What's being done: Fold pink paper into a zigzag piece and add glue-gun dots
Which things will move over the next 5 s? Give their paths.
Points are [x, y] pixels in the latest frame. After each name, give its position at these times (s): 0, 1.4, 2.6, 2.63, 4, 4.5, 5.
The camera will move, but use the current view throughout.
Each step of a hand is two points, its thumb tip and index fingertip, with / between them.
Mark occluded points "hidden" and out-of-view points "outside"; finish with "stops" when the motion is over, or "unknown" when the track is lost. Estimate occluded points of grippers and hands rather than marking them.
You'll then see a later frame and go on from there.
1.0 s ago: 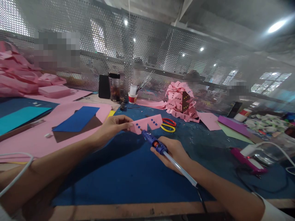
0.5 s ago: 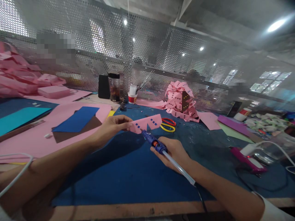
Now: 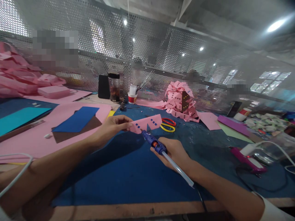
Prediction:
pink zigzag paper piece with blue dots: [146, 123] [145, 123] [141, 117] [140, 116] [125, 110] stops
blue hot glue gun: [157, 145] [157, 146] [163, 132] [164, 131] [158, 126] [158, 128] [168, 111]
left hand: [135, 124]/[134, 124] [134, 124]/[134, 124] [130, 120]/[129, 122] [129, 119]/[129, 121] [115, 113]/[114, 114] stops
right hand: [156, 150]/[162, 151] [155, 150]/[163, 153] [156, 140]/[157, 145] [156, 139]/[157, 145] [153, 131]/[155, 134] [153, 132]/[156, 136] [162, 116]/[166, 122]

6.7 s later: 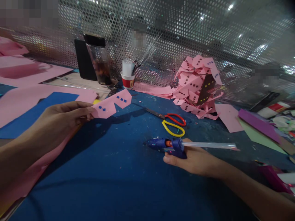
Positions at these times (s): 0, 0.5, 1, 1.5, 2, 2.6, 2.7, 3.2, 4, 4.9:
pink zigzag paper piece with blue dots: [113, 103] [113, 103] [120, 110] [138, 132] [139, 136] stops
blue hot glue gun: [170, 145] [172, 140] [177, 138] [167, 183] [161, 175] [160, 170] [159, 170] [159, 170] [160, 169] [158, 172]
left hand: [94, 111]/[94, 109] [95, 110]/[95, 109] [100, 114]/[103, 113] [115, 137]/[118, 132] [116, 139]/[118, 135] stops
right hand: [165, 158]/[168, 155] [165, 153]/[167, 153] [165, 155]/[167, 154] [158, 200]/[175, 202] [155, 189]/[170, 193] [159, 182]/[164, 182] [158, 182]/[163, 181] [158, 181]/[164, 180] [160, 180]/[164, 179] [157, 184]/[165, 184]

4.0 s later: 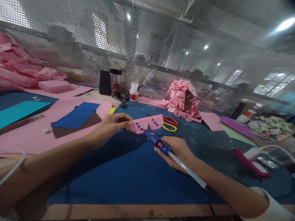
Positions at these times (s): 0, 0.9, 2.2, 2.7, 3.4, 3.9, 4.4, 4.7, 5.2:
pink zigzag paper piece with blue dots: [147, 123] [147, 123] [147, 123] [147, 123] [147, 123] [147, 123] [145, 120] [143, 117] [141, 115]
blue hot glue gun: [159, 144] [158, 145] [158, 146] [160, 144] [160, 145] [160, 145] [164, 139] [173, 133] [166, 143]
left hand: [134, 122]/[134, 123] [134, 123]/[134, 123] [134, 123]/[134, 123] [134, 122]/[134, 123] [135, 123]/[134, 124] [134, 123]/[134, 123] [132, 121]/[133, 121] [131, 119]/[131, 118] [129, 118]/[129, 116]
right hand: [159, 151]/[162, 149] [157, 153]/[162, 151] [156, 152]/[162, 152] [159, 150]/[163, 151] [159, 150]/[162, 151] [159, 151]/[162, 151] [164, 144]/[164, 143] [176, 136]/[173, 131] [168, 149]/[171, 141]

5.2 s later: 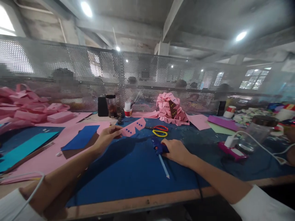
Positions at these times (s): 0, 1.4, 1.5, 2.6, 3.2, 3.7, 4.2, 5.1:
pink zigzag paper piece with blue dots: [134, 127] [141, 129] [143, 129] [147, 134] [160, 123] [163, 122] [162, 122] [171, 107]
blue hot glue gun: [159, 147] [158, 154] stops
left hand: [124, 131]/[125, 130] [130, 131]/[131, 131] [131, 131]/[132, 130] [132, 136]/[134, 131] [131, 137]/[132, 133] stops
right hand: [161, 152]/[162, 145] [163, 132]/[161, 130] [160, 130]/[158, 130] [162, 131]/[160, 132] [172, 125]/[171, 127] [173, 125]/[172, 127] [173, 125]/[172, 127] [182, 111]/[181, 113]

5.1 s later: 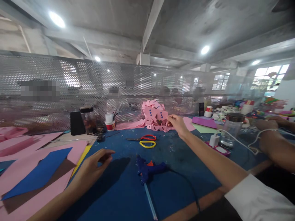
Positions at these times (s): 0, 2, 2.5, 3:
pink zigzag paper piece with blue dots: [156, 114] [154, 102] hidden hidden
left hand: [112, 157]/[114, 153] [114, 158]/[114, 156] [112, 158]/[113, 156] [93, 153]/[96, 147]
right hand: [167, 117]/[166, 120] [162, 101]/[164, 101] [162, 104]/[164, 103] [157, 101]/[158, 102]

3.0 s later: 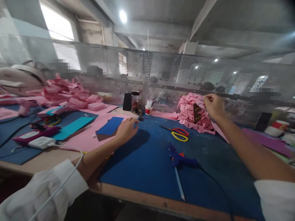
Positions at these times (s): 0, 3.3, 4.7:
blue hot glue gun: [178, 160] [208, 143] [208, 143]
large pale pink paper sheet: [92, 135] [96, 132] [99, 109]
left hand: [137, 126]/[139, 123] [117, 138]/[116, 139] [101, 111]/[97, 106]
right hand: [204, 96]/[203, 98] [215, 148]/[218, 152] [216, 146]/[219, 151]

